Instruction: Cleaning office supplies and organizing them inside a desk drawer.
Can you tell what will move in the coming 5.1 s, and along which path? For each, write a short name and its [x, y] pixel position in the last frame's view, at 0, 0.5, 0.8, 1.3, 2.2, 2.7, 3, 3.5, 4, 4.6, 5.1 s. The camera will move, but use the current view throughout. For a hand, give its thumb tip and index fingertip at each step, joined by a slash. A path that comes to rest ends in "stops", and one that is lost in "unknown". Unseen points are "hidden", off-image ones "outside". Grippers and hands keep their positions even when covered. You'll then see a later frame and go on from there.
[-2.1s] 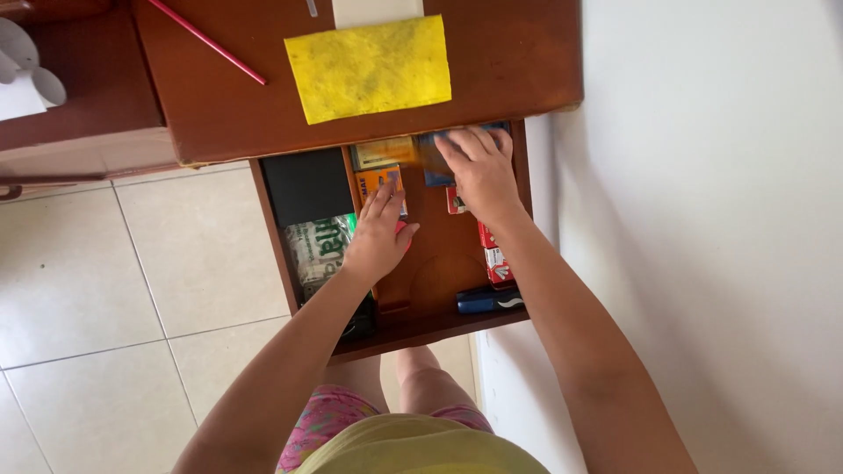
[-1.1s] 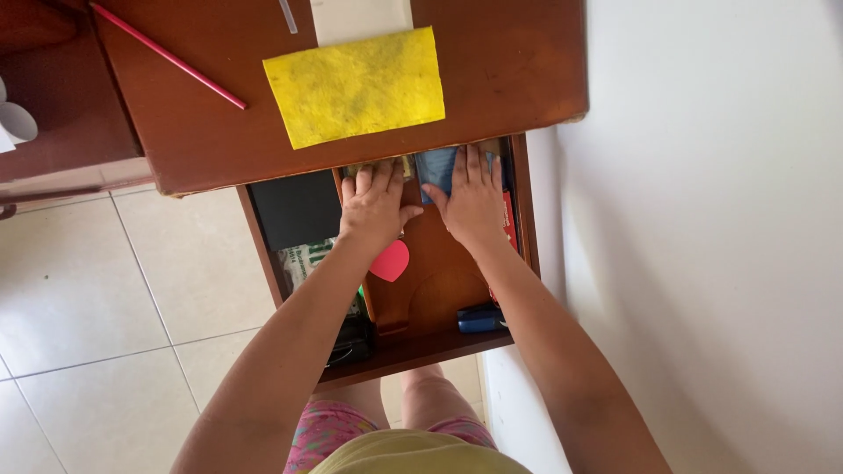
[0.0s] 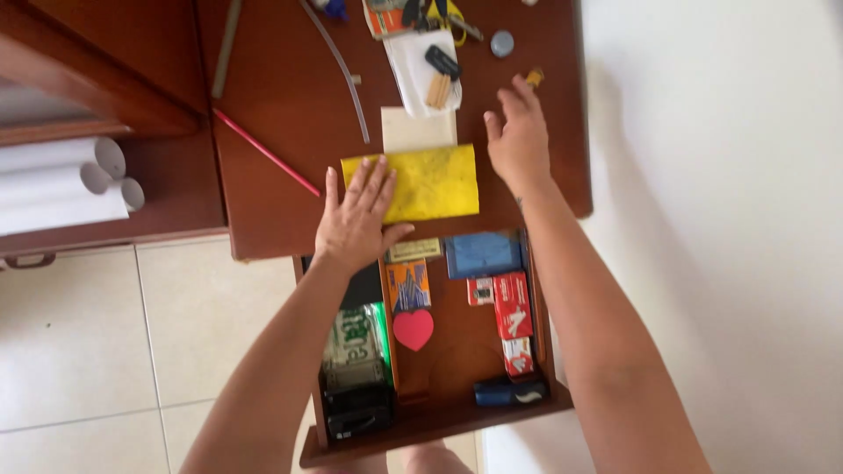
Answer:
pair of small wooden blocks: [439, 91] [439, 91] [439, 91] [435, 97] [421, 413] [423, 434] [433, 439] [426, 435] [420, 431] [414, 372] [392, 362]
black USB stick: [443, 62] [443, 62] [446, 54] [448, 105] [439, 433] [463, 429] [466, 434] [455, 446] hidden hidden hidden
left hand: [412, 222]/[395, 162] [413, 217]/[387, 163] [412, 219]/[387, 167] [412, 225]/[387, 170] [426, 432]/[427, 418] [427, 448]/[438, 430] [439, 459]/[441, 452] [436, 444]/[434, 439] [431, 432]/[428, 444] [393, 445]/[397, 445] [382, 438]/[381, 432]
right hand: [488, 113]/[497, 94] [470, 39]/[472, 25] [432, 63]/[439, 35] [410, 111]/[443, 59] [418, 454]/[426, 406] [443, 447]/[441, 428] [447, 447]/[445, 440] [437, 469]/[434, 432] [422, 466]/[421, 421] [409, 386]/[415, 349] [394, 366]/[398, 336]

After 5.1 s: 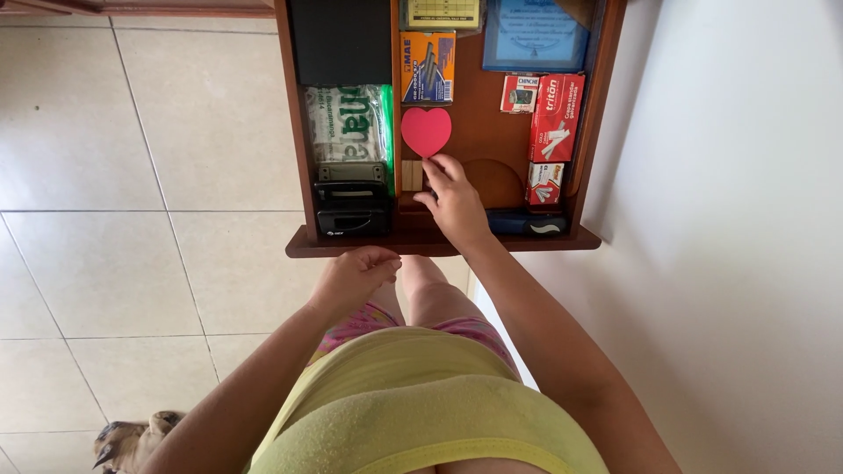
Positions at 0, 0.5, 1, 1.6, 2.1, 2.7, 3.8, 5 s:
black USB stick: hidden hidden [448, 208] [438, 173] [438, 174] [434, 180] [426, 196] [413, 196]
left hand: [396, 263]/[395, 262] [419, 229]/[417, 221] [405, 258]/[405, 252] [411, 260]/[414, 242] [408, 261]/[412, 244] [409, 268]/[414, 246] [428, 261]/[416, 217] outside
right hand: [415, 197]/[424, 161] [421, 196]/[430, 159] [445, 175]/[450, 154] [438, 172]/[441, 152] [440, 175]/[447, 157] [446, 185]/[449, 165] [437, 200]/[447, 193] outside

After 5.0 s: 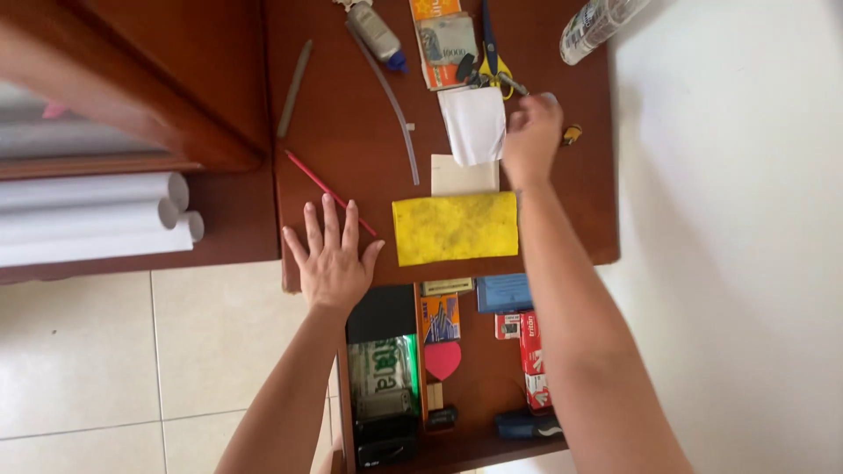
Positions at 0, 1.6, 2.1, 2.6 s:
small round tin: [548, 101] [600, 432] [523, 355] [425, 304]
right hand: [518, 123]/[519, 102] [612, 418]/[593, 414] [518, 358]/[523, 340] [426, 305]/[429, 300]

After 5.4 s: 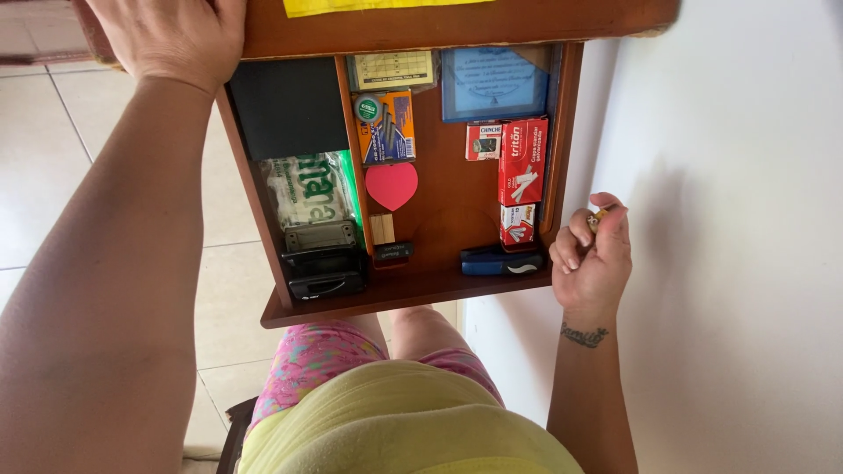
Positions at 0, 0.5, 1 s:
small brass padlock: [597, 217] [447, 127] [423, 102]
right hand: [624, 212]/[591, 200] [439, 141]/[445, 115] [423, 119]/[428, 107]

